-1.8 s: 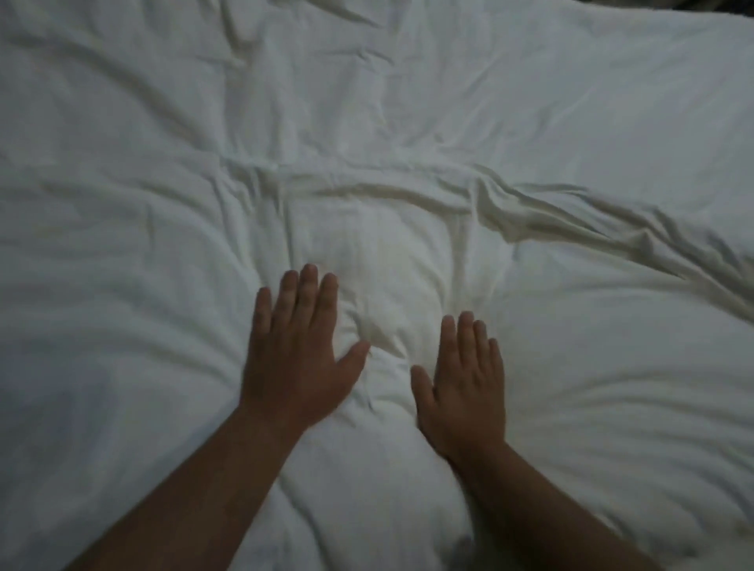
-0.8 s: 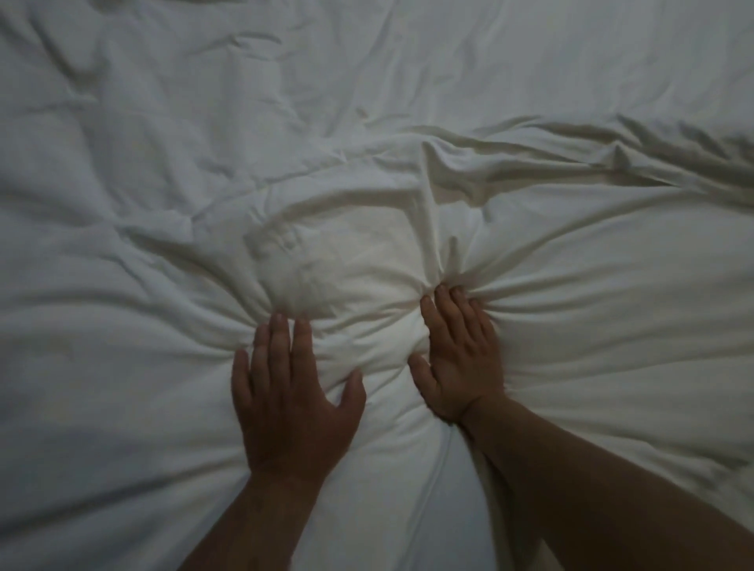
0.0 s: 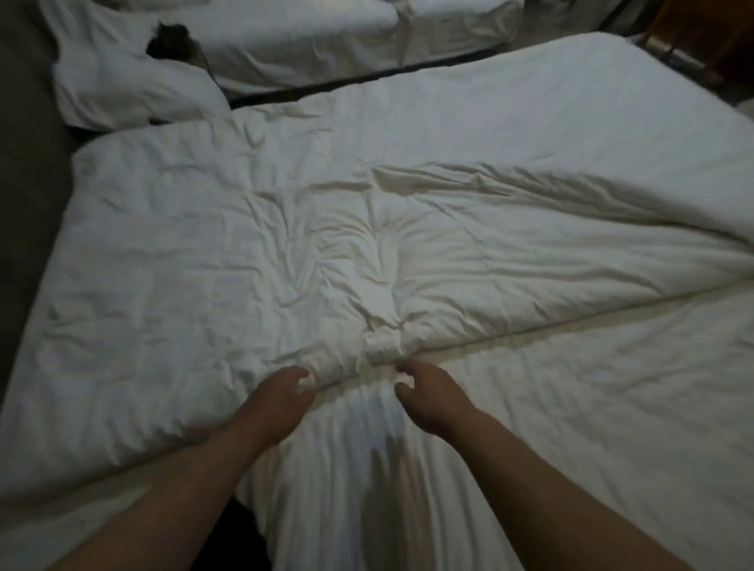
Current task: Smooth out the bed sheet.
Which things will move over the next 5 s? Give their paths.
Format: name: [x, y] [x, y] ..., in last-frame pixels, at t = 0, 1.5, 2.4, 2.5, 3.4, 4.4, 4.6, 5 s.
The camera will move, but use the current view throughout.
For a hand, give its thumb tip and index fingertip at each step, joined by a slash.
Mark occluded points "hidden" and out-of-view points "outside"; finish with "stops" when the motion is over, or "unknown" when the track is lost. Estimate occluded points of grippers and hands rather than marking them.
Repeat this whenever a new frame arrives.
white duvet: [412, 218] [412, 218] [412, 218] [412, 218] [412, 218] [412, 218] [412, 218] outside
left hand: [312, 388]/[306, 371] outside outside outside outside outside outside outside
right hand: [397, 379]/[396, 361] outside outside outside outside outside outside outside

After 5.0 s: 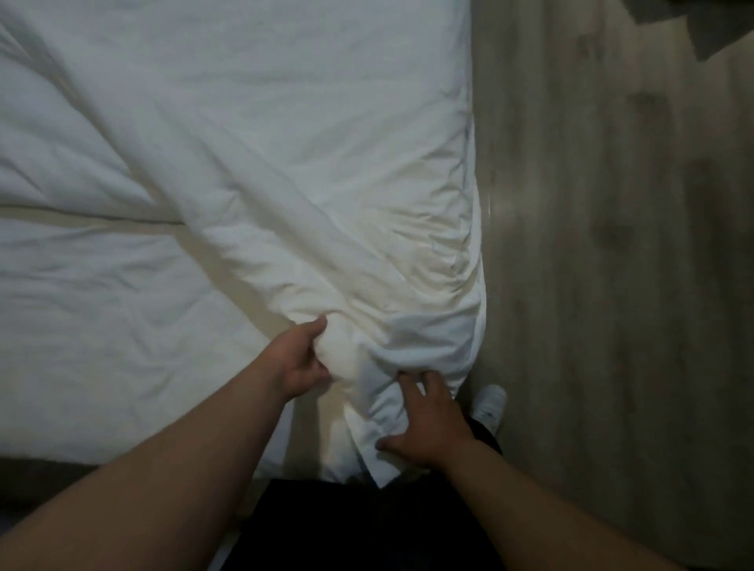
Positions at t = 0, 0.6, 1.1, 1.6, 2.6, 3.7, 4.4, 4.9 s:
white duvet: [271, 153] [254, 53] [252, 54] [244, 35] [260, 66] [272, 55] [255, 70] [213, 44]
left hand: [328, 322]/[344, 328] [444, 177]/[444, 181] [430, 89]/[433, 85] outside [459, 192]/[436, 208] [478, 175]/[478, 186] [457, 139]/[416, 130] [484, 125]/[460, 140]
right hand: [375, 443]/[400, 368] [574, 226]/[544, 220] [581, 110]/[590, 113] [537, 5]/[517, 22] [462, 44]/[453, 43] outside [460, 30]/outside [486, 7]/[467, 14]

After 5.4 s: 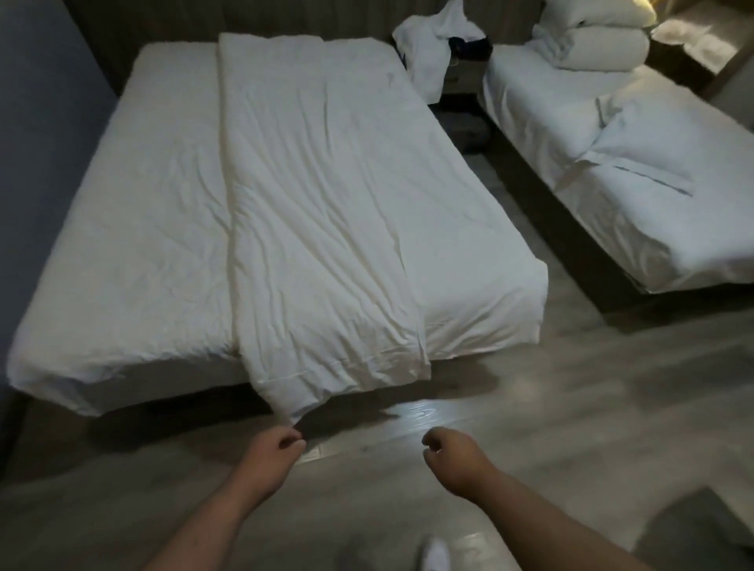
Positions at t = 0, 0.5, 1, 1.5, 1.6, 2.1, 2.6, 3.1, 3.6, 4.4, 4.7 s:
white duvet: [353, 200] [353, 200] [353, 200] [353, 200] [353, 200] [353, 200] [353, 200] [353, 200] [476, 191] [469, 178] [458, 187]
left hand: [303, 449]/[306, 447] [391, 476]/[390, 475] [515, 401]/[508, 401] [556, 321]/[551, 325] [562, 308]/[564, 308] [600, 280]/[591, 282] [591, 261]/[586, 265] [581, 282]/[585, 285] [540, 293]/[548, 292] [488, 287]/[471, 295] [481, 286]/[475, 300]
right hand: [427, 451]/[422, 442] [576, 533]/[568, 525] [672, 471]/[659, 465] [690, 366]/[679, 365] [690, 350]/[680, 352] [715, 289]/[703, 291] [661, 231]/[650, 235] [606, 222]/[597, 227] [542, 249]/[518, 248] [476, 230]/[474, 235] [472, 249]/[464, 252]

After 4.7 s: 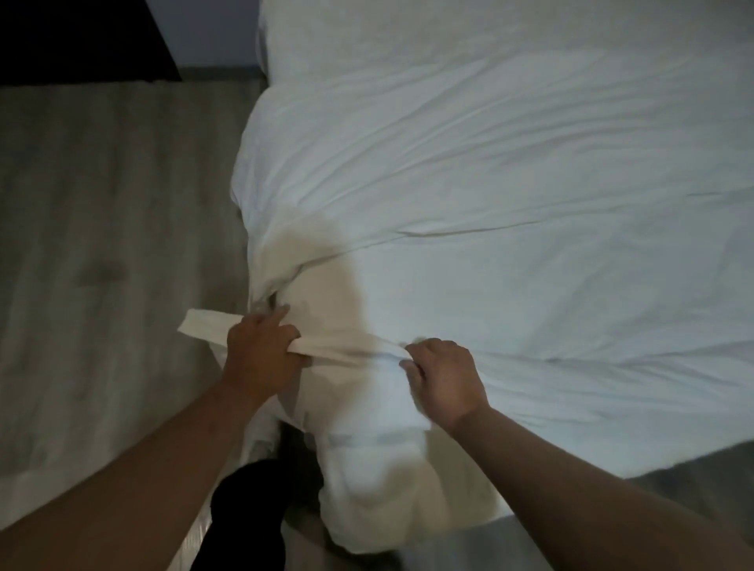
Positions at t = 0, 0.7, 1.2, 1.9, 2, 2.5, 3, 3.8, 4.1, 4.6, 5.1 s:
white duvet: [507, 259] [399, 69] [372, 113] [332, 133] [330, 124] [386, 113] [447, 111] [525, 162] stops
left hand: [308, 358]/[292, 353] [231, 84]/[233, 93] [236, 122]/[238, 146] [222, 122]/[219, 128] [267, 98]/[256, 88] [287, 104]/[280, 86] [316, 142]/[306, 126] [394, 452]/[392, 429] [516, 554]/[504, 516] [737, 502]/[700, 472] outside
right hand: [406, 362]/[407, 351] [327, 51]/[340, 65] [324, 90]/[334, 99] [313, 78]/[326, 86] [312, 76]/[328, 86] [353, 122]/[368, 110] [370, 155]/[377, 149] outside outside outside outside

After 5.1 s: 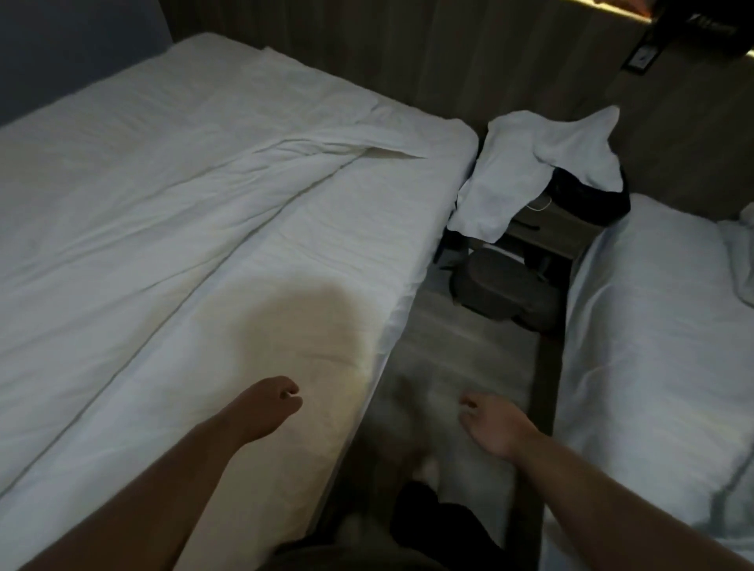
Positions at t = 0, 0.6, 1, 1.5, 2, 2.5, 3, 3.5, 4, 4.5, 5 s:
white duvet: [177, 224] [177, 224] [177, 224] [177, 224] [263, 175] [231, 166] [226, 190] [246, 159] [250, 137] [236, 141] [239, 157]
left hand: [299, 396]/[296, 388] [363, 286]/[355, 286] [341, 204]/[333, 206] [260, 160]/[246, 157] [234, 167]/[227, 174] [148, 109]/[140, 115] [173, 157]/[147, 159] [196, 153]/[176, 142] [203, 112]/[193, 118] [180, 108]/[167, 114] [191, 133]/[173, 131]
right hand: [461, 412]/[459, 403] [486, 271]/[482, 270] [458, 200]/[452, 204] [365, 157]/[363, 144] [322, 136]/[322, 134] [241, 67]/[239, 60] [234, 132]/[229, 119] [278, 103]/[271, 78] [271, 87]/[261, 72] [255, 72]/[254, 69] [252, 104]/[251, 96]

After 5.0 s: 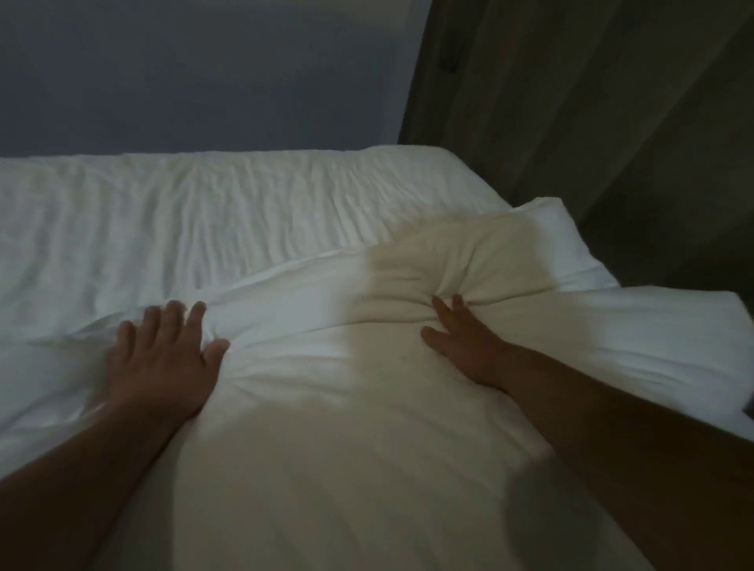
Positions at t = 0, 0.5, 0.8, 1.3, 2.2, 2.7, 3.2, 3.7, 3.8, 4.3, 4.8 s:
white duvet: [330, 389] [441, 375] [462, 352] [458, 334] [391, 362] outside stops
left hand: [219, 339]/[195, 308] [505, 328]/[495, 281] [512, 313]/[477, 269] [528, 283]/[523, 253] [465, 373]/[435, 322] [514, 407]/[482, 395] unknown
right hand: [423, 329]/[435, 299] [565, 359]/[576, 328] [571, 357]/[578, 322] [543, 351]/[561, 319] [546, 349]/[562, 318] [628, 498]/[624, 446] unknown

